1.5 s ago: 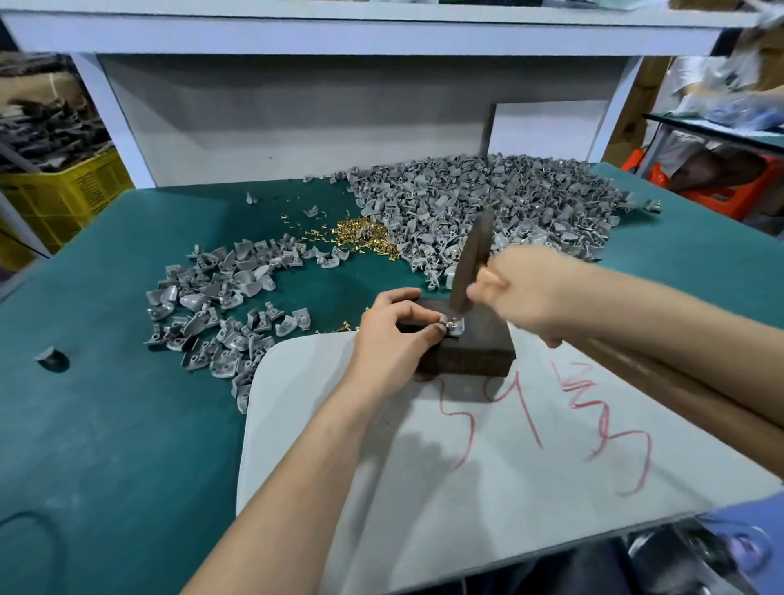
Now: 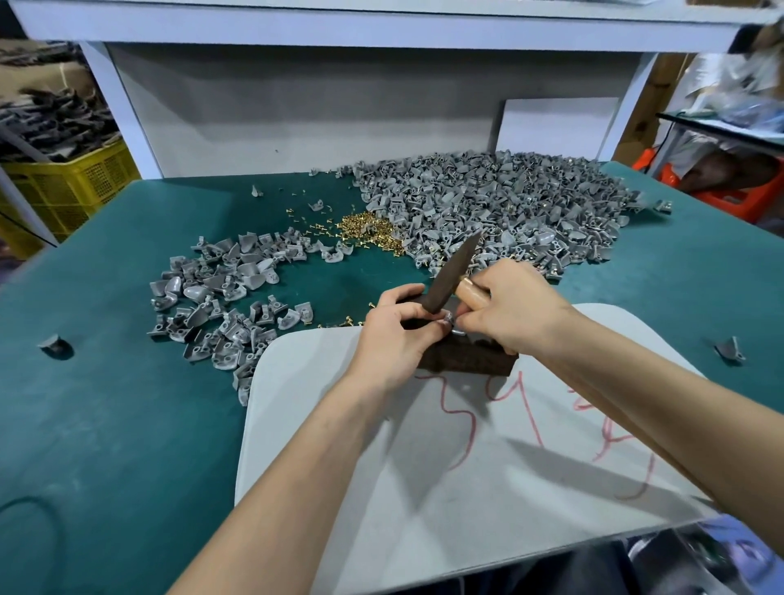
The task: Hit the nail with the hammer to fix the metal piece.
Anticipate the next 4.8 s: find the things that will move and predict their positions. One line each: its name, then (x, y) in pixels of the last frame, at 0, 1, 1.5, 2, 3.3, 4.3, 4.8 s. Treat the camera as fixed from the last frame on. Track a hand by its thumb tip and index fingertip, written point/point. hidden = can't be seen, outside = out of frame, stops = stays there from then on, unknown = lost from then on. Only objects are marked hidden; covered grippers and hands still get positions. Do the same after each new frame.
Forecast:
wooden-handled hammer: (576, 383) (576, 385) (606, 351) (595, 372) (583, 451) stops
small gray metal piece: (446, 319) (448, 324) (461, 324) (460, 326) (443, 307) (459, 296) (462, 299)
left hand: (445, 325)/(448, 322) (445, 324)/(446, 321) (447, 322)/(453, 316) (450, 322)/(453, 317) (443, 315)/(434, 319) (446, 298)/(455, 285) (454, 295)/(460, 286)
right hand: (462, 318)/(463, 321) (461, 320)/(473, 321) (486, 260)/(512, 290) (488, 268)/(496, 308) (479, 294)/(487, 315) (465, 304)/(454, 304) (465, 303)/(455, 314)

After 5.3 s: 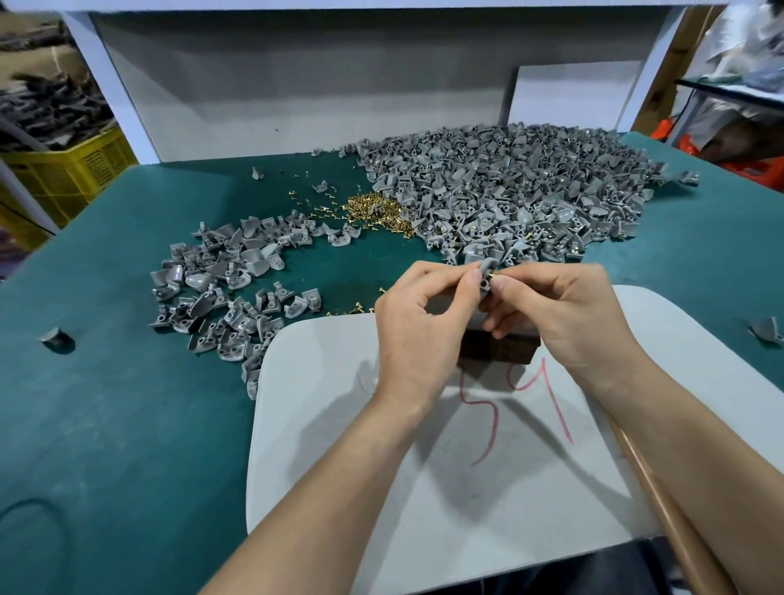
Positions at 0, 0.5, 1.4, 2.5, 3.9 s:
wooden-handled hammer: (628, 448) (628, 448) (628, 448) (628, 448) (617, 408)
small gray metal piece: (485, 272) (489, 275) (484, 290) (482, 266) (469, 296)
left hand: (474, 273)/(482, 261) (478, 282)/(483, 276) (477, 293)/(485, 298) (468, 273)/(480, 257) (464, 300)/(464, 294)
right hand: (490, 282)/(479, 289) (491, 284)/(485, 289) (485, 295)/(485, 305) (492, 281)/(498, 261) (546, 333)/(594, 346)

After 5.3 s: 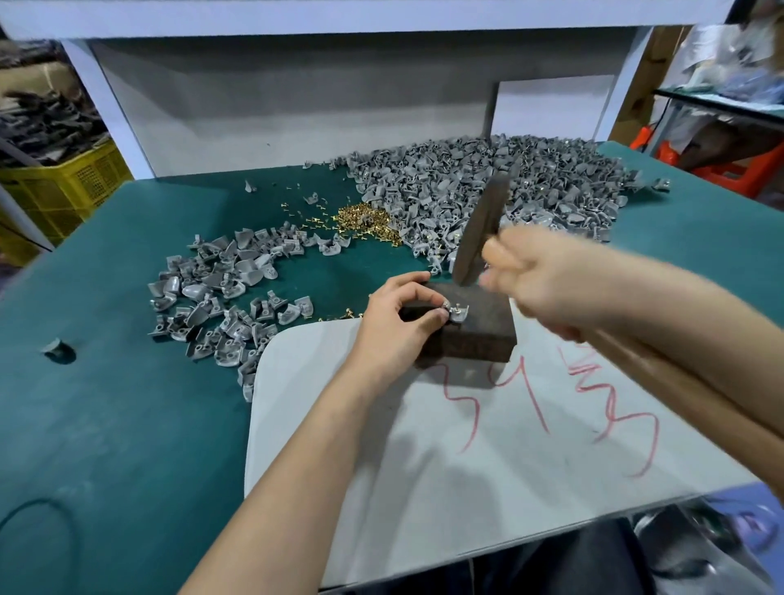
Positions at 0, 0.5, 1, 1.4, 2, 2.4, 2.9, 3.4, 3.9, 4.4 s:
wooden-handled hammer: (606, 347) (651, 328) (597, 368) (605, 367) (594, 379) (579, 377) (576, 378) (572, 379) (612, 366) (620, 324)
small gray metal piece: (456, 313) (456, 315) (462, 304) (481, 312) (498, 302) (502, 301) (509, 303) (514, 303) (477, 305) (475, 307)
left hand: (443, 312)/(448, 305) (442, 312)/(450, 311) (448, 306)/(453, 306) (465, 308)/(477, 314) (484, 306)/(483, 305) (494, 306)/(495, 300) (497, 301)/(499, 299) (492, 309)/(501, 303) (463, 303)/(459, 304) (459, 301)/(461, 298)
right hand: (477, 275)/(505, 278) (531, 210)/(551, 229) (534, 271)/(543, 285) (535, 273)/(541, 284) (502, 292)/(514, 311) (500, 294)/(508, 310) (503, 301)/(513, 313) (506, 304)/(519, 314) (511, 265)/(515, 299) (481, 254)/(516, 279)

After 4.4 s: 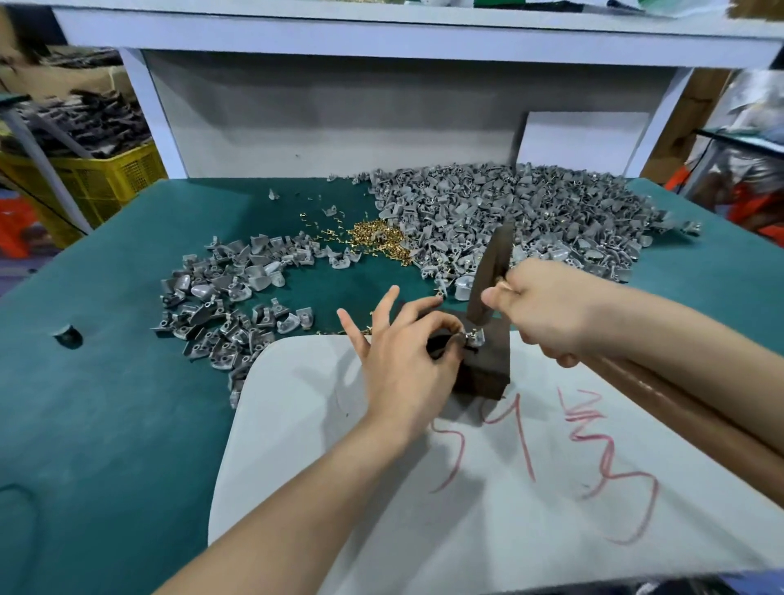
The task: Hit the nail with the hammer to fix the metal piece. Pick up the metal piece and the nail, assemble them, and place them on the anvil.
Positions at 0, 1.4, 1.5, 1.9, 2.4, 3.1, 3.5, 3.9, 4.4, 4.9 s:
wooden-handled hammer: (619, 374) (617, 386) (629, 371) (656, 374) (620, 422) (616, 433) (619, 432) (623, 444) (573, 436) (573, 436)
small gray metal piece: (473, 337) (474, 342) (476, 340) (475, 339) (496, 235) hidden hidden hidden hidden hidden
small gray metal piece: hidden hidden hidden hidden hidden (306, 296) (377, 305) (375, 312) (377, 270) (443, 302)
left hand: (457, 329)/(459, 326) (459, 329)/(458, 332) (459, 328)/(458, 331) (457, 327)/(458, 334) (492, 226)/(491, 232) (315, 300)/(317, 298) (371, 302)/(381, 302) (362, 308)/(368, 315) (394, 272)/(401, 279) (438, 298)/(449, 300)
right hand: (482, 284)/(515, 314) (494, 297)/(522, 325) (495, 273)/(520, 303) (544, 254)/(559, 284) (526, 325)/(530, 352) (546, 324)/(564, 357) (548, 324)/(565, 354) (551, 323)/(574, 338) (539, 297)/(548, 301) (456, 303)/(449, 292)

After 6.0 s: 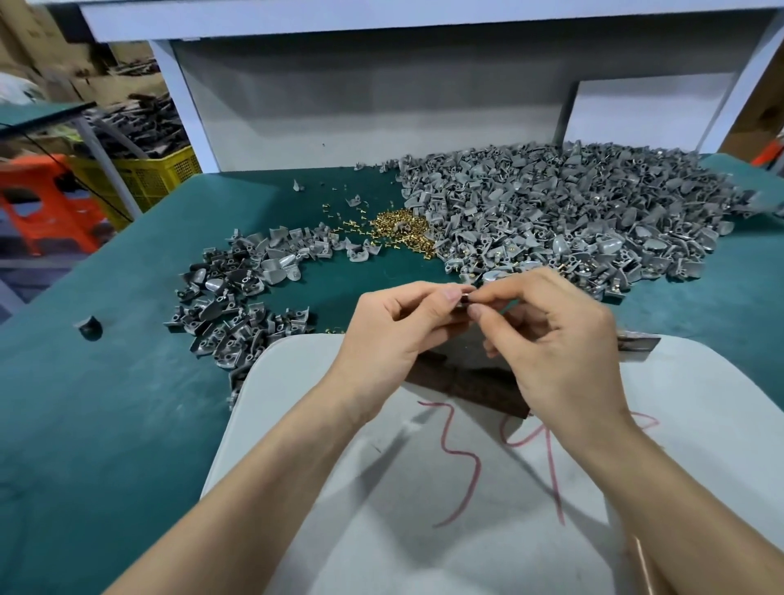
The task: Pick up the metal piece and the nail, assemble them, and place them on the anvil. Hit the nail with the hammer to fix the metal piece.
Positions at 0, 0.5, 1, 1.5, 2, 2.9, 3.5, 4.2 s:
wooden-handled hammer: (639, 552) (639, 552) (639, 552) (639, 552) (639, 552) (639, 552) (628, 457) (672, 436)
small gray metal piece: (463, 302) (474, 289) (473, 293) (481, 300) (484, 302) (477, 298) (457, 303) (461, 330)
small brass nail: hidden hidden (479, 296) (487, 306) (489, 307) (486, 303) (468, 302) (465, 326)
left hand: (455, 292)/(470, 289) (465, 299)/(484, 275) (467, 306)/(477, 284) (477, 314)/(482, 295) (480, 317)/(486, 300) (473, 311)/(480, 295) (461, 314)/(456, 301) (451, 328)/(451, 333)
right hand: (472, 302)/(469, 293) (478, 297)/(483, 290) (481, 295)/(479, 296) (487, 300)/(490, 307) (488, 307)/(491, 314) (495, 300)/(477, 302) (554, 336)/(613, 361) (504, 267)/(514, 289)

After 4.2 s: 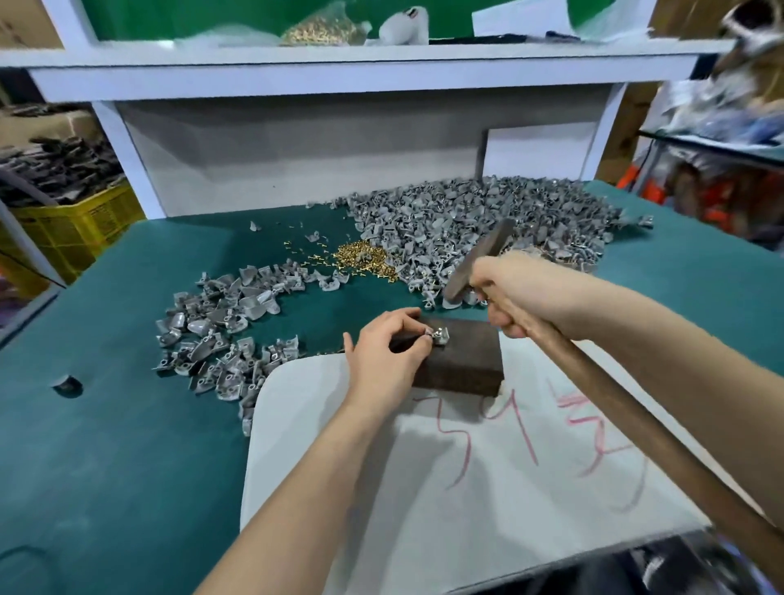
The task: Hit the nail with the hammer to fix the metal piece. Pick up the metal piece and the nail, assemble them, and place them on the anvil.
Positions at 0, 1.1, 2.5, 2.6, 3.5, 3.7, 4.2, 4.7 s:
wooden-handled hammer: (594, 378) (570, 395) (593, 401) (591, 403) (587, 404) (584, 398) (581, 412) (573, 398)
small gray metal piece: (437, 335) (435, 340) (447, 336) (446, 336) (453, 335) (457, 337) hidden hidden
small brass nail: (440, 331) hidden hidden hidden (453, 341) (457, 344) hidden hidden
left hand: (428, 334)/(430, 338) (431, 334)/(432, 340) (438, 335)/(441, 339) (435, 334)/(439, 340) (435, 343)/(445, 337) (440, 345)/(451, 339) (456, 267)/(456, 246) (263, 326)/(276, 326)
right hand: (467, 281)/(477, 296) (443, 306)/(470, 332) (521, 283)/(525, 300) stops

